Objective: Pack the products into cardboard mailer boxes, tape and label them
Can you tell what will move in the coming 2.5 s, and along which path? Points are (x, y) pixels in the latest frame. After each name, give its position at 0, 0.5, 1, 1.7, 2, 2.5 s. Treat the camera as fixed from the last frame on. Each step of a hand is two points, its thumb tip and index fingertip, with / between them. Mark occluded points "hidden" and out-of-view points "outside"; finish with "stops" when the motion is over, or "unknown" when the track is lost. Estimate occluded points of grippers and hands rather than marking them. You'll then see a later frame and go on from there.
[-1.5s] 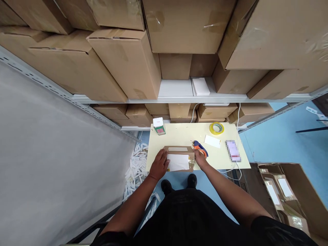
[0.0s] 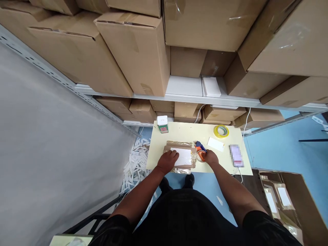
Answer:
blue and orange tape dispenser: (201, 151) (178, 155) (169, 160) (171, 163) (173, 162) (176, 161)
left hand: (174, 157)/(178, 155) (166, 148)/(173, 154) (168, 152)/(169, 155) (163, 154)/(165, 154) (165, 156)/(164, 148) (179, 167)/(175, 150)
right hand: (203, 153)/(204, 154) (191, 160)/(188, 147) (181, 161)/(182, 152) (184, 163)/(183, 155) stops

